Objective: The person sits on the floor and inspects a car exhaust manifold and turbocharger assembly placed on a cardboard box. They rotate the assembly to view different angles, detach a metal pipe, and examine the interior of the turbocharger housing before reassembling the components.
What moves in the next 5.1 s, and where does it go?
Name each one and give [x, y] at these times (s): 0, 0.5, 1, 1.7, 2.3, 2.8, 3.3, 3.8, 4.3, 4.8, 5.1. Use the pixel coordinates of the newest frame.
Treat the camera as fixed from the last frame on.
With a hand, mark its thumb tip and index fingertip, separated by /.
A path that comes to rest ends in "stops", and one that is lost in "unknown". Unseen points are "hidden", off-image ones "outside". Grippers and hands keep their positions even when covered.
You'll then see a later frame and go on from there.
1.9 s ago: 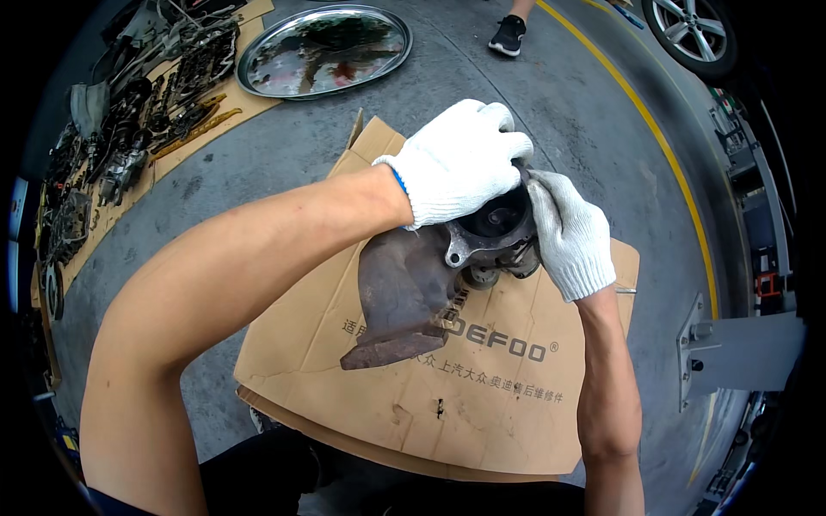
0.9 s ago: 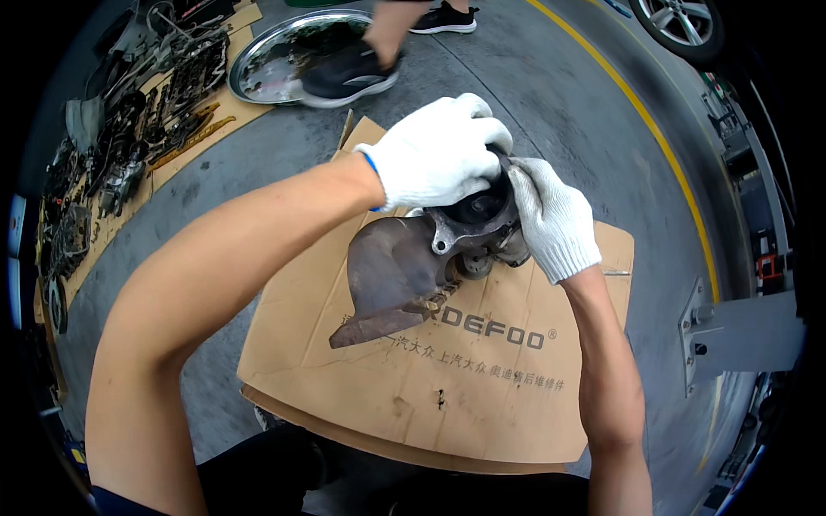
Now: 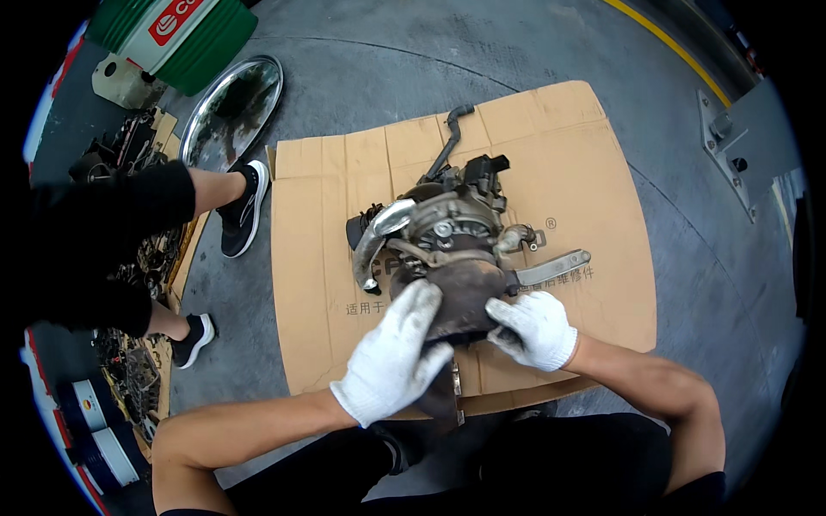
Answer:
turbocharger and exhaust manifold assembly: [445, 258] [453, 276] stops
left hand: [443, 351]/[432, 290] [354, 336]/[356, 306] [197, 176]/[192, 179] [216, 213]/[210, 209] [216, 204]/[210, 205] [213, 206]/[207, 206] [209, 206]/[204, 207] [208, 211]/[205, 215] [210, 212]/[207, 217] stops
right hand: [490, 337]/[484, 304] [536, 297]/[531, 277] [558, 98]/[557, 106] [598, 146]/[601, 151] [623, 157]/[625, 165] [623, 160]/[625, 166] [616, 160]/[618, 168] [610, 162]/[613, 172] [604, 171]/[609, 185] stops

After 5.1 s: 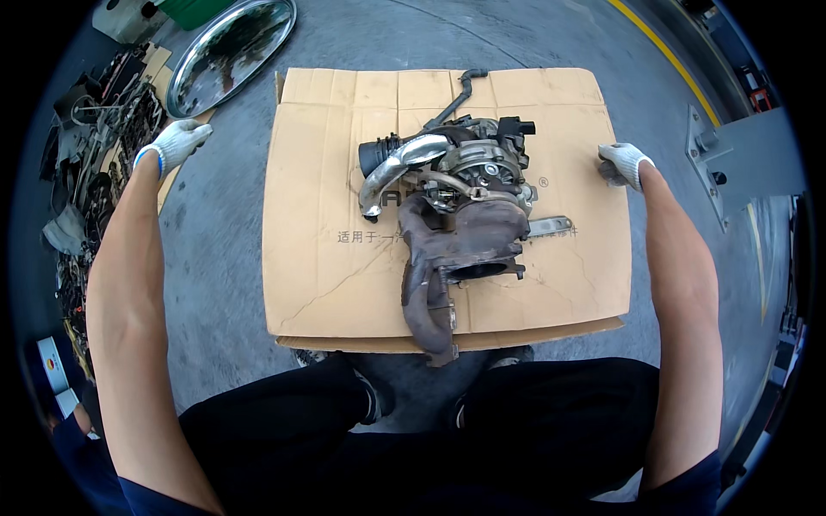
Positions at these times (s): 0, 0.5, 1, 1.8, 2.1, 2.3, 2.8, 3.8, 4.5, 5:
left hand: [212, 128]/[204, 134] [211, 126]/[203, 131] [344, 191]/[332, 188] [454, 192]/[447, 207] [449, 187]/[441, 204] [453, 193]/[443, 209] [454, 204]/[439, 215] [404, 195]/[404, 186] [433, 174]/[411, 177] [450, 198]/[442, 202]
right hand: [597, 146]/[600, 159] [601, 144]/[603, 156] [602, 142]/[604, 153] [598, 140]/[600, 151] [598, 141]/[601, 153] [597, 141]/[600, 152] [593, 142]/[597, 154] [569, 123]/[574, 145] [583, 128]/[588, 142] [586, 129]/[591, 140]

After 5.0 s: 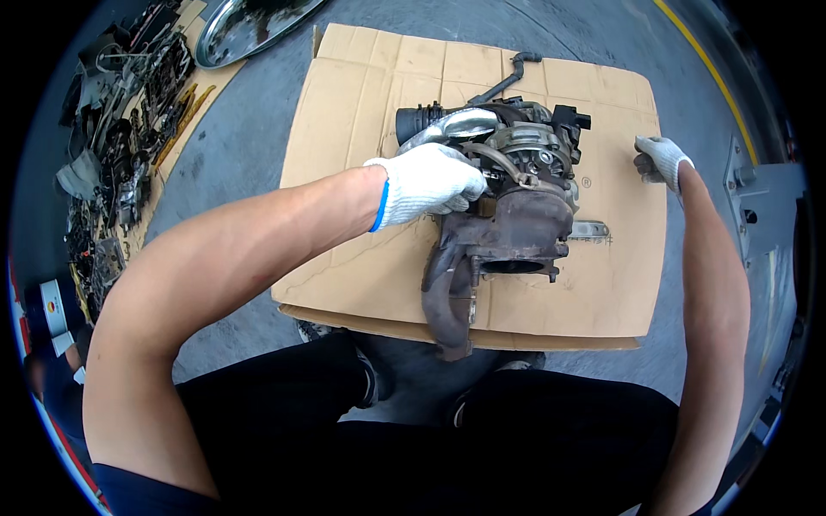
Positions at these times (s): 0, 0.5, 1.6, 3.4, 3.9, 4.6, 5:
left hand: [492, 181]/[481, 184] [490, 164]/[486, 189] [487, 166]/[482, 193] [490, 183]/[486, 190] [456, 334]/[442, 301] [458, 301]/[445, 284] [452, 298]/[436, 280]
right hand: [634, 136]/[638, 149] [635, 139]/[638, 151] [631, 136]/[633, 148] [660, 155]/[661, 167] [626, 131]/[629, 146] [543, 94]/[550, 103] [553, 83]/[543, 92]

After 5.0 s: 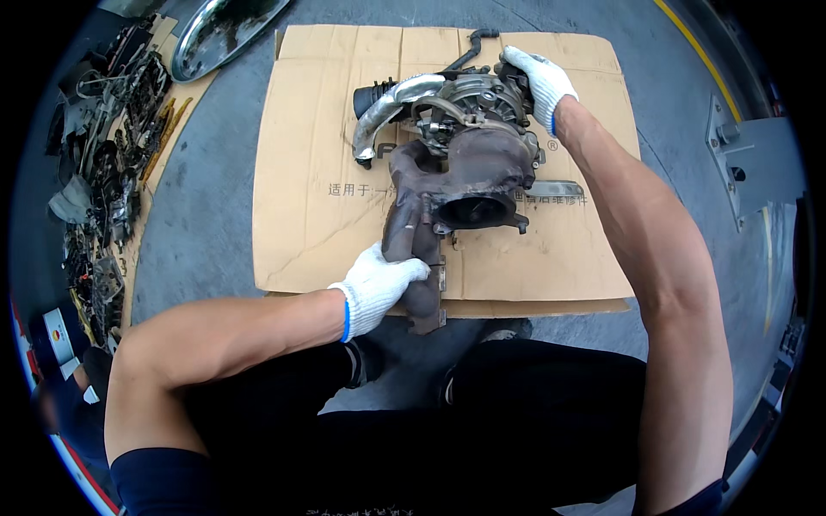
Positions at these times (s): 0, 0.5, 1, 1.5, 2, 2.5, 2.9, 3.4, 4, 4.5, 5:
turbocharger and exhaust manifold assembly: [454, 148] [400, 147] [374, 91] [348, 85] [366, 122] [363, 113] [370, 118] [364, 103] [357, 92] [370, 114] [365, 109]
left hand: [426, 267]/[411, 253] [354, 200]/[350, 244] [308, 134]/[329, 173] [281, 115]/[308, 135] [339, 174]/[346, 189] [326, 159]/[337, 179] [330, 166]/[338, 186] [324, 143]/[336, 168] [280, 98]/[319, 117] [302, 119]/[330, 140] [310, 121]/[337, 150]
right hand: [504, 48]/[498, 59] [455, 35]/[441, 43] [504, 9]/[510, 22] [415, 96]/[428, 95] [441, 142]/[446, 115] [432, 142]/[443, 120] [438, 150]/[460, 146] [436, 133]/[454, 133] [426, 117]/[451, 114] [431, 126]/[431, 110] [449, 140]/[463, 131]

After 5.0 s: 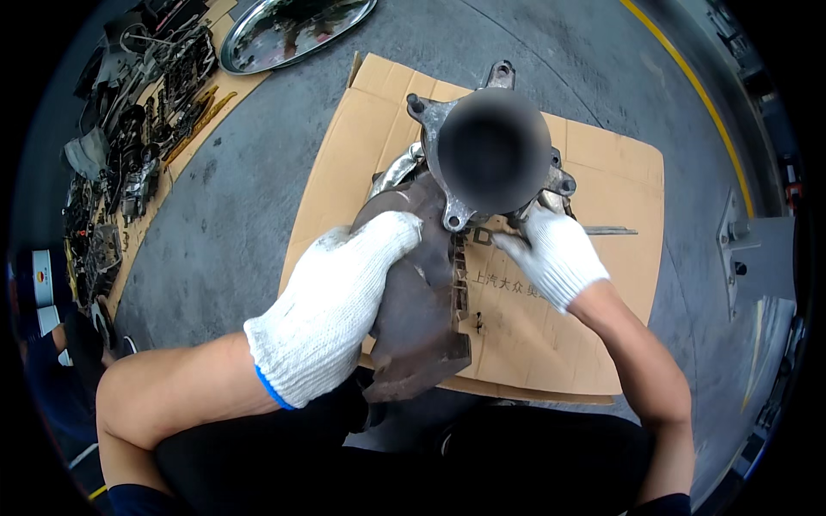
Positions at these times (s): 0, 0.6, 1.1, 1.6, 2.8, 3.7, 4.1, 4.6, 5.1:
turbocharger and exhaust manifold assembly: [456, 206] [462, 219] [453, 209] [448, 190] [441, 195] [446, 201] [442, 200] [440, 194] [436, 195]
left hand: [414, 221]/[418, 238] [429, 251]/[420, 264] [412, 224]/[411, 265] [438, 139]/[454, 95] [430, 147]/[448, 129] [440, 128]/[474, 118] [447, 121]/[467, 114] [506, 102]/[552, 56] [493, 109]/[507, 87]
right hand: [505, 235]/[517, 226] [555, 202]/[574, 145] [555, 155]/[541, 118] [548, 123]/[530, 98] [536, 134]/[523, 109] [544, 142]/[527, 114] [542, 136]/[527, 109] [541, 124]/[523, 97] [541, 108]/[522, 89]

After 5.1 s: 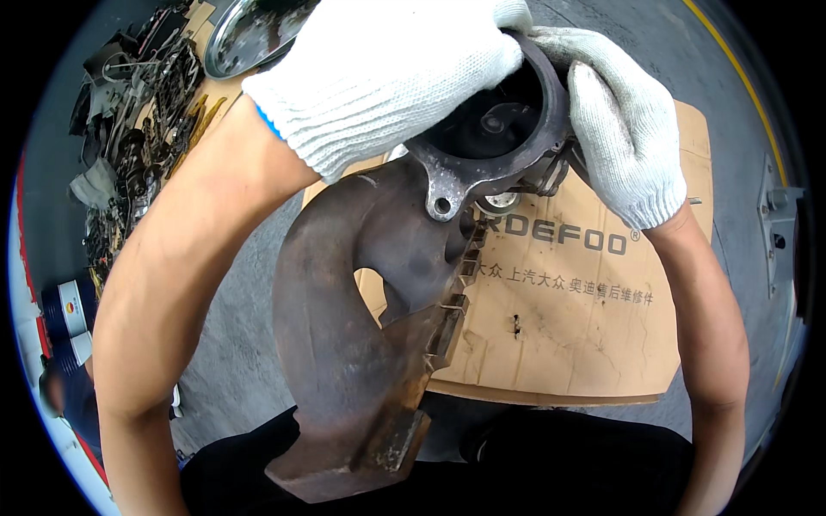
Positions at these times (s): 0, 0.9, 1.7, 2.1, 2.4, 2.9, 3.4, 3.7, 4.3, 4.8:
left hand: [501, 77]/[517, 43] [507, 77]/[511, 47] [509, 75]/[501, 51] [505, 75]/[508, 47] [511, 71]/[508, 49] [499, 88]/[500, 68] [494, 90]/[495, 73] [492, 92]/[492, 76] [490, 95]/[489, 84] [494, 94]/[496, 81]
right hand: [569, 68]/[538, 45] [567, 96]/[543, 61] [566, 102]/[542, 62] [563, 99]/[540, 59] [566, 99]/[541, 61] [561, 100]/[540, 63] stops

